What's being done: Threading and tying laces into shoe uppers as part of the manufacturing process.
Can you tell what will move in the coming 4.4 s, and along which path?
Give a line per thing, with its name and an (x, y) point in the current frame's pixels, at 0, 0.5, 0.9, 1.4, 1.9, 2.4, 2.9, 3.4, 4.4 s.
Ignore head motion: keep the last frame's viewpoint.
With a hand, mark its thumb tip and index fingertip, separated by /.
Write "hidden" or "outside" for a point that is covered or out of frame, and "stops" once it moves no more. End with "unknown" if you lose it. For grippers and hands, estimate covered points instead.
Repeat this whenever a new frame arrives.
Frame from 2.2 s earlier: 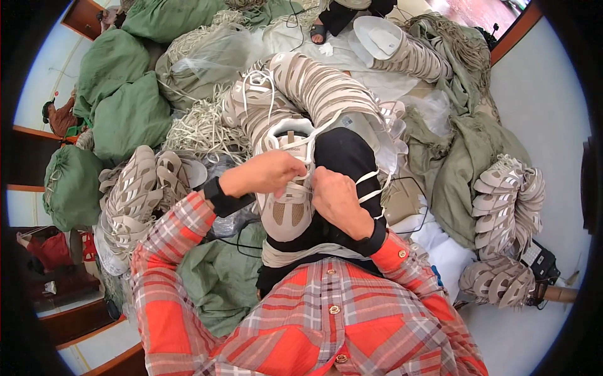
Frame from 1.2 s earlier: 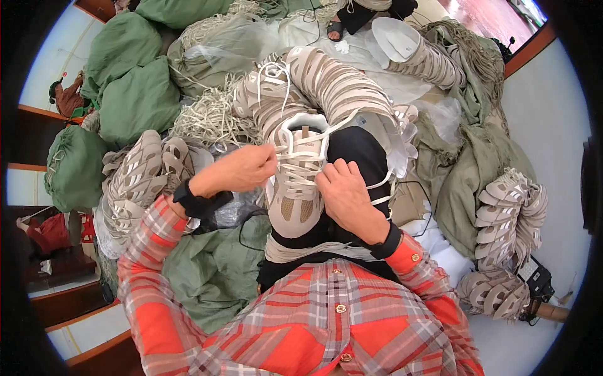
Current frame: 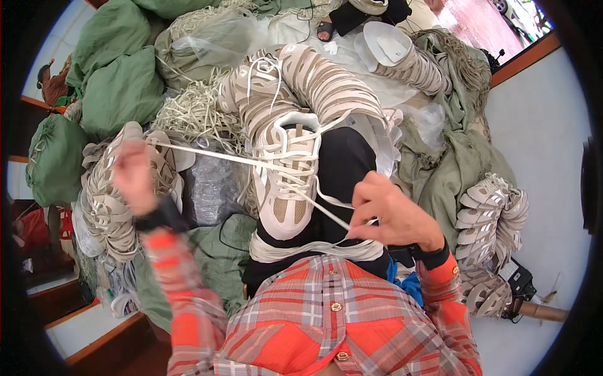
cream flat shoelace: (283, 171) (256, 180) (280, 181) (275, 172) (277, 172) (277, 171) (280, 170) (285, 172) (290, 165)
left hand: (115, 158)/(116, 158) (24, 147)/(25, 138) (212, 155)/(219, 151) (267, 168)/(264, 165) (268, 163)/(263, 169) (268, 162)/(268, 163) (272, 168)/(269, 170) (282, 187)/(282, 173) (244, 178)/(241, 182)
right hand: (352, 226)/(359, 221) (263, 187)/(267, 183) (288, 180)/(285, 172) (287, 194)/(283, 167) (289, 185)/(281, 160) (289, 170)/(281, 169) (284, 172)/(281, 168) (291, 174)/(294, 171) (419, 142)/(414, 132)

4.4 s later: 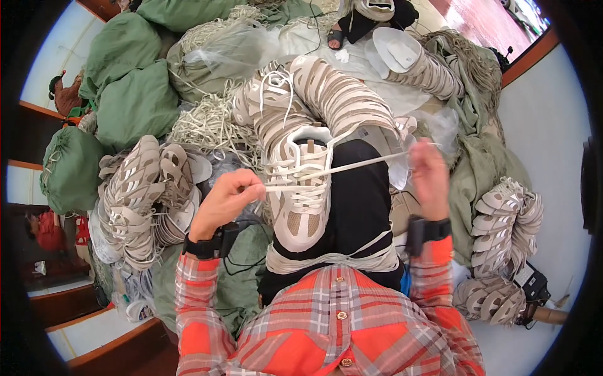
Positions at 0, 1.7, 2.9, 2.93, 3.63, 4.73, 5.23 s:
cream flat shoelace: (305, 179) (293, 176) (306, 179) (307, 179) (316, 181) (311, 178) (315, 183)
left hand: (260, 191)/(257, 196) (52, 190)/(56, 184) (294, 180)/(291, 178) (293, 180)/(291, 178) (304, 178)/(308, 162) (303, 175)/(304, 161) (298, 224)/(295, 227)
right hand: (433, 151)/(428, 142) (303, 149)/(307, 141) (306, 152)/(304, 150) (305, 152)/(304, 150) (337, 167)/(337, 159) (313, 179)/(325, 169) (440, 202)/(442, 198)

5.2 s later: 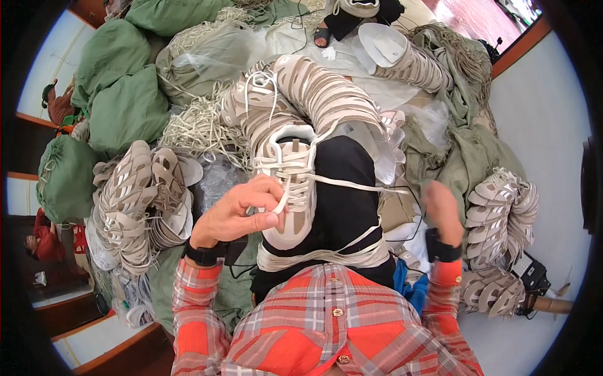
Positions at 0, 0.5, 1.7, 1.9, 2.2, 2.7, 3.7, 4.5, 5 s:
cream flat shoelace: (300, 180) (299, 178) (305, 180) (304, 180) (305, 180) (298, 180) (304, 179) (284, 173) (285, 170)
left hand: (280, 220)/(278, 223) (257, 163)/(275, 161) (294, 183)/(295, 166) (296, 185)/(295, 169) (294, 180)/(296, 166) (290, 180)/(303, 172) (297, 169)/(293, 166) (73, 137)/(74, 136) (141, 158)/(142, 155)
right hand: (430, 195)/(431, 191) (412, 189)/(420, 192) (319, 179)/(317, 179) (320, 182)/(320, 181) (322, 178)/(322, 175) (317, 185)/(318, 178) (313, 182)/(316, 177) (317, 190)/(317, 185) (310, 166)/(308, 166)

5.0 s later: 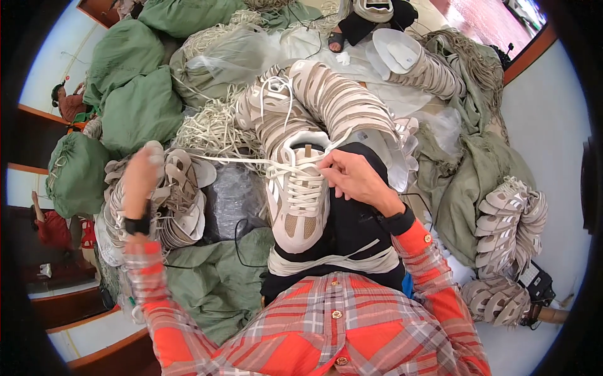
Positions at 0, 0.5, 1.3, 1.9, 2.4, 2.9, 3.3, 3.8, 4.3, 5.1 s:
cream flat shoelace: (300, 176) (300, 180) (282, 194) (276, 242) (296, 191) (298, 185) (296, 183) (297, 181) (301, 173) (313, 172)
left hand: (154, 159)/(154, 155) (285, 175)/(281, 166) (211, 219)/(213, 220) (163, 204)/(168, 200) (275, 189)/(279, 187) (286, 174)/(281, 175) (284, 174)/(278, 174) (290, 172)/(281, 184) (232, 191)/(246, 198) (291, 178)/(301, 161)
right hand: (325, 172)/(323, 172) (311, 179)/(314, 172) (300, 192)/(309, 195) (283, 251)/(290, 242) (305, 183)/(299, 171) (307, 182)/(304, 170) (303, 181)/(297, 169) (299, 172)/(295, 175) (384, 151)/(385, 153) (477, 148)/(474, 140)

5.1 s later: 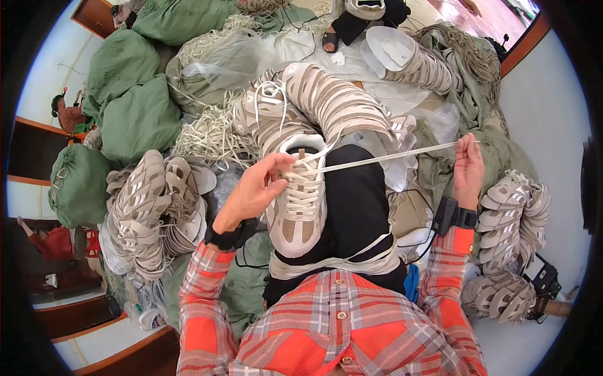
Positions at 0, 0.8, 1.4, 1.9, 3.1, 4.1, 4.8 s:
beige sneaker upper: (298, 196) (303, 198) (300, 189) (300, 197) (300, 192) (277, 195) (296, 197)
cream flat shoelace: (309, 175) (315, 176) (356, 233) (307, 191) (302, 180) (282, 177) (300, 180)
left hand: (285, 183)/(293, 166) (301, 176)/(301, 165) (340, 237)/(342, 231) (289, 183)/(295, 177) (298, 157)/(295, 156) (190, 148)/(189, 143) (229, 159)/(231, 152)
right hand: (474, 142)/(471, 134) (500, 169)/(497, 163) (431, 159)/(426, 153) (332, 178)/(332, 174) (318, 185)/(321, 178) (331, 193)/(336, 190) (333, 184)/(340, 174)

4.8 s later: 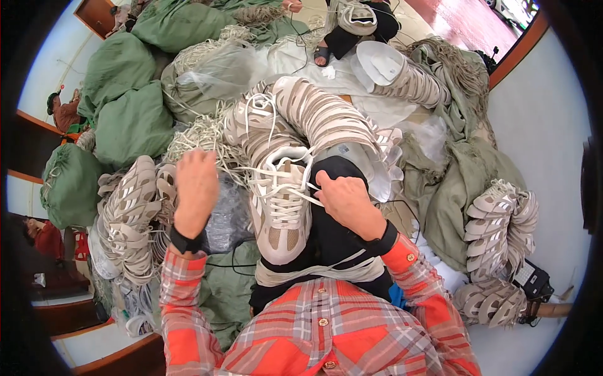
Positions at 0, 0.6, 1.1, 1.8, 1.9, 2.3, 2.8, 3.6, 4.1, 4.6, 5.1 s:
beige sneaker upper: (283, 206) (284, 206) (283, 206) (286, 206) (279, 207) (286, 205) (281, 211) (280, 197) (364, 205) hidden hidden
stack of nested beige shoe uppers: (327, 116) (327, 116) (327, 116) (327, 116) (327, 116) (327, 116) (327, 116) (328, 114) (333, 136) (342, 137) (342, 140)
stack of nested beige shoe uppers: (262, 128) (262, 128) (262, 128) (262, 128) (262, 128) (262, 128) (262, 128) (262, 128) (262, 128) (262, 128) (278, 151)
left hand: (220, 167)/(222, 161) (287, 181)/(293, 174) (287, 182)/(289, 177) (296, 168)/(291, 177) (290, 151)/(286, 161) (295, 134)/(296, 143) (305, 160)/(303, 156) (280, 150)/(286, 157) (347, 158)/(349, 151) (243, 165)/(246, 166) (255, 165)/(258, 162)
right hand: (318, 194)/(325, 184) (317, 187)/(320, 186) (312, 184)/(320, 187) (301, 190)/(303, 186) (303, 188)/(305, 187) (317, 138)/(319, 136) (310, 149)/(307, 142) (368, 139)/(370, 132) (379, 163)/(379, 156) (395, 125)/(393, 121) (360, 125)/(355, 117)

